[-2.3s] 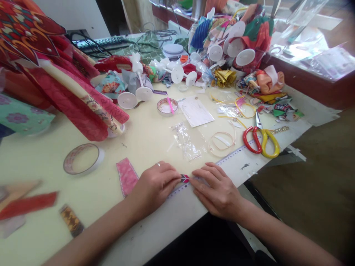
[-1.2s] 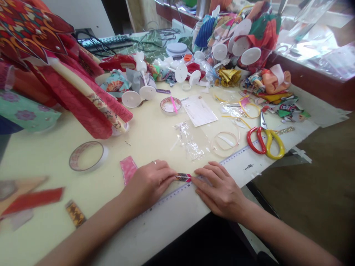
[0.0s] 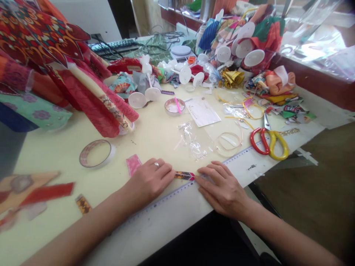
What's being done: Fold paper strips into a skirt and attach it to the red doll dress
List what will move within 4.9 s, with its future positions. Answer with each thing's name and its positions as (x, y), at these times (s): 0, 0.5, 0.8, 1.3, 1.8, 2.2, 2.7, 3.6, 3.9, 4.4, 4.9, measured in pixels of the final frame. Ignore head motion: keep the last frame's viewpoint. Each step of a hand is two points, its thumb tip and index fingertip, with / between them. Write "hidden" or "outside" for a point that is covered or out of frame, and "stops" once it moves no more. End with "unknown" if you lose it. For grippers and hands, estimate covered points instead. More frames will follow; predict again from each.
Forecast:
left hand: (171, 175)/(177, 173) (171, 176)/(177, 175) (170, 176)/(177, 174) (171, 176)/(176, 173) (172, 178)/(175, 174) (172, 178)/(174, 174) (172, 178)/(174, 175) (172, 178)/(172, 177) (170, 176)/(172, 176) (164, 173)/(169, 172) (165, 174)/(167, 173)
right hand: (203, 188)/(195, 180) (204, 188)/(195, 180) (203, 187)/(195, 180) (204, 187)/(195, 180) (204, 187)/(196, 180) (204, 188)/(194, 179) (205, 188)/(196, 180) (190, 192)/(183, 176) (182, 190)/(176, 174) stops

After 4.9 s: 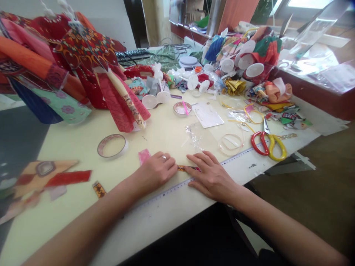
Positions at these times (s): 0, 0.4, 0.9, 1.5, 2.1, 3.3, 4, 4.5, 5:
left hand: (174, 167)/(175, 167) (174, 166)/(175, 166) (172, 164)/(174, 165) (166, 163)/(169, 164) (169, 180)/(175, 177) (174, 178)/(177, 170) (172, 176)/(176, 169) (173, 176)/(176, 169) (169, 175)/(172, 168)

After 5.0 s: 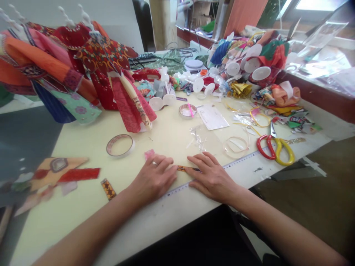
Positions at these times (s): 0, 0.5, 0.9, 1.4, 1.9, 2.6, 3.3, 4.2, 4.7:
patterned paper strip with pink tip: (183, 168) (185, 169) (190, 170) (177, 158) (169, 155) stops
patterned paper strip with pink tip: (109, 191) (109, 191) (109, 191) (109, 191) (109, 191) (109, 191) (117, 206) (165, 171) (176, 177)
left hand: (174, 175)/(177, 168) (178, 180)/(180, 170) (183, 189)/(186, 176) (168, 169)/(172, 159) (147, 160)/(150, 158) (108, 155)/(112, 151) (122, 159)/(126, 157) (141, 169)/(143, 171) (171, 195)/(176, 182)
right hand: (190, 182)/(185, 168) (192, 180)/(188, 170) (203, 179)/(198, 171) (207, 182)/(201, 177) (178, 166)/(172, 162) (161, 175)/(158, 176) (130, 198)/(130, 203) (176, 173)/(173, 176) (197, 178)/(185, 179)

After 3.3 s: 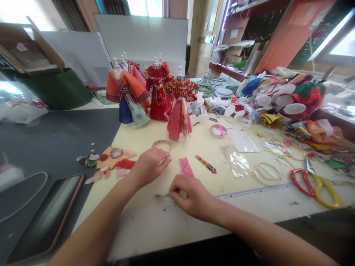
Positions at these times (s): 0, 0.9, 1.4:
patterned paper strip with pink tip: (165, 195) (205, 177) (212, 185)
left hand: (170, 158)/(171, 158) (182, 171)/(181, 173) (205, 201)/(209, 191)
right hand: (173, 192)/(173, 197) (214, 181)/(209, 184) (230, 191)/(218, 189)

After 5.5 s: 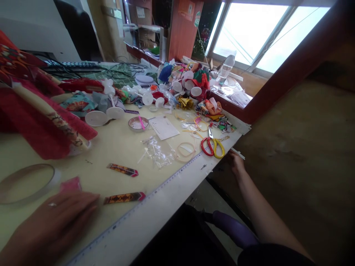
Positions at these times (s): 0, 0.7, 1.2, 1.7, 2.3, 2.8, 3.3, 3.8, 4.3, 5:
patterned paper strip with pink tip: (124, 198) (124, 198) (124, 198) (124, 198) (127, 201) (124, 206) (127, 205) (122, 207) (125, 200) (128, 194)
thin white piece of tape: (237, 153) (238, 153) (235, 150) (238, 146) (176, 172) (141, 198) (128, 206) (120, 217) (121, 214) (116, 219)
left hand: (88, 208)/(95, 199) (90, 210)/(98, 199) (88, 209)/(99, 199) (92, 210)/(98, 202) (106, 220)/(115, 210) (104, 221)/(111, 212) (107, 219)/(112, 214) (107, 219)/(111, 214) (103, 219)/(110, 213) (103, 228)/(112, 205)
right hand: (230, 149)/(228, 149) (232, 148)/(229, 147) (238, 148)/(235, 147) (243, 140)/(243, 141) (181, 173)/(180, 172) (147, 197)/(149, 201) (135, 206)/(136, 210) (125, 213)/(129, 219) (128, 209)/(131, 215) (126, 211)/(125, 216)

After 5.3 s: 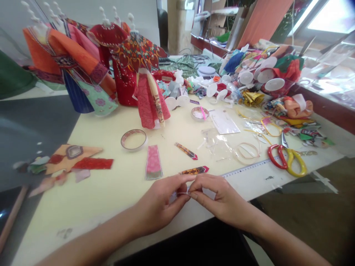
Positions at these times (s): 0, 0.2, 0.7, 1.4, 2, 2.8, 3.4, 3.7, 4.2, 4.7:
thin white piece of tape: (185, 193) (186, 193) (190, 192) (192, 188) (194, 194) (188, 195) (188, 194) (189, 193) (190, 192) (179, 177)
left hand: (187, 195)/(196, 179) (188, 196)/(197, 183) (187, 194)/(188, 193) (186, 192)/(190, 194) (185, 193)/(191, 178) (188, 195)/(196, 187) (187, 196)/(195, 189) (187, 195)/(194, 192) (186, 194)/(191, 194) (177, 180)/(180, 181)
right hand: (193, 193)/(192, 199) (193, 192)/(192, 200) (193, 194)/(189, 198) (197, 192)/(198, 195) (198, 192)/(199, 201) (192, 193)/(197, 205) (193, 191)/(197, 204) (193, 190)/(197, 203) (192, 189)/(195, 200) (200, 182)/(193, 172)

